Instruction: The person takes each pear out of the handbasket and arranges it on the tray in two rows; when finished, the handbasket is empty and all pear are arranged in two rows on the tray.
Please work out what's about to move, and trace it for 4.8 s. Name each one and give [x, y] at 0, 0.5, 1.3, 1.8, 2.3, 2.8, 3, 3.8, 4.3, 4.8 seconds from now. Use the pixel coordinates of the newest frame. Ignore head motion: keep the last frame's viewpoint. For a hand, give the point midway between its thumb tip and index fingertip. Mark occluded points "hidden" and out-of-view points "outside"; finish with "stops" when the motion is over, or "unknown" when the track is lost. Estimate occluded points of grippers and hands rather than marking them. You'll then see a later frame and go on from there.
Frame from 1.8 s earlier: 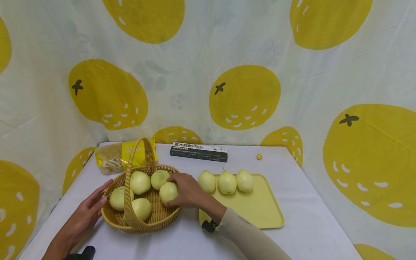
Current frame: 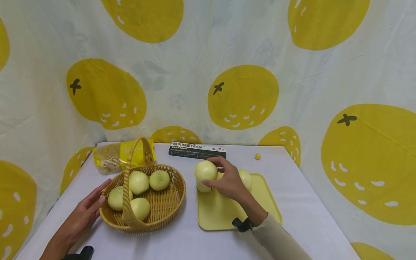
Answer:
pale yellow pear: [206, 172] [224, 170] [253, 169] [262, 172] [262, 177] [261, 180] stops
right hand: [208, 171] [228, 168] [258, 167] [267, 169] [267, 175] [266, 177] [265, 178] [267, 179] [267, 174] [253, 166]

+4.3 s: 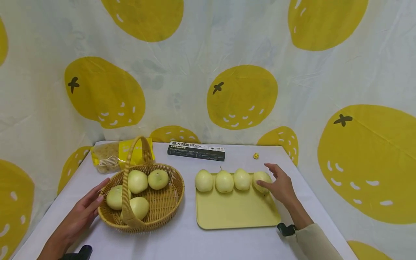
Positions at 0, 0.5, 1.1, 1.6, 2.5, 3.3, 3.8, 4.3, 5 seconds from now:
right hand: [265, 173] [252, 166] [229, 164] [205, 165] [170, 175] [159, 178] [158, 181] [158, 182] [165, 176]

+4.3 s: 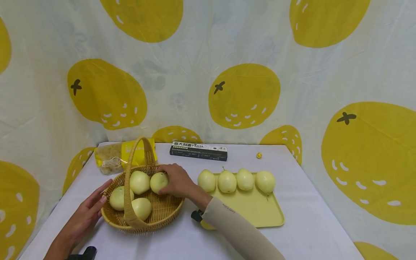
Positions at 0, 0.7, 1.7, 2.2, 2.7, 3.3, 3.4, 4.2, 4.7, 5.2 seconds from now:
pale yellow pear: [160, 183] [166, 178] [198, 183] [207, 198] [210, 207] [209, 206] [209, 205] [209, 203] [209, 204] [209, 207]
right hand: [160, 183] [167, 177] [200, 183] [209, 197] [211, 205] [212, 204] [212, 203] [214, 198] [214, 201] [215, 202]

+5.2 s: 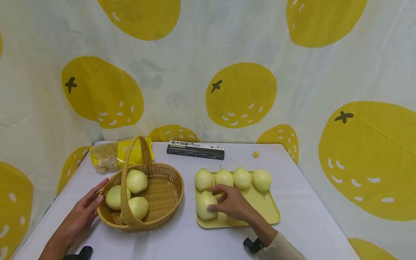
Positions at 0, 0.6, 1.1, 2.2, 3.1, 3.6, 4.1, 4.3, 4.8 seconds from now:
pale yellow pear: [137, 209] [137, 209] [137, 209] [137, 209] [137, 207] [134, 206] [137, 204] [139, 201] [148, 194]
right hand: [213, 200] [214, 192] [197, 185] [158, 190] [137, 206] [131, 210] [136, 207] [138, 203] [146, 195]

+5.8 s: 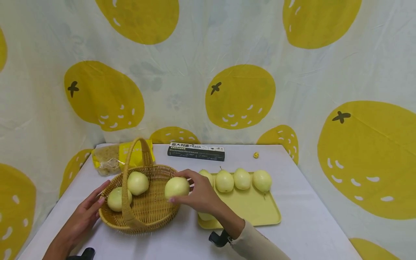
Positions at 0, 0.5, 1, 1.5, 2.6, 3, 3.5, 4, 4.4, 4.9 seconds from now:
pale yellow pear: [177, 189] [193, 187] [212, 189] [225, 196] [228, 206] [228, 204] [226, 202] [224, 199] stops
right hand: [175, 189] [194, 187] [214, 189] [228, 195] [229, 207] [232, 205] [232, 205] [234, 200] [234, 199] [237, 196]

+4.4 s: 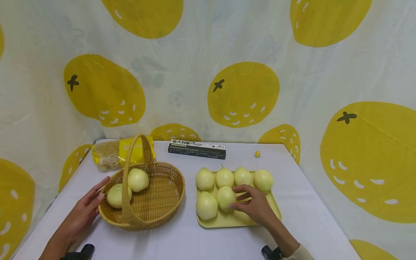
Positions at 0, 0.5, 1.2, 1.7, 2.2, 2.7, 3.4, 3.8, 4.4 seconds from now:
right hand: [235, 199] [238, 196] [224, 180] [201, 175] [184, 174] [166, 176] [145, 176] [141, 177] [137, 180]

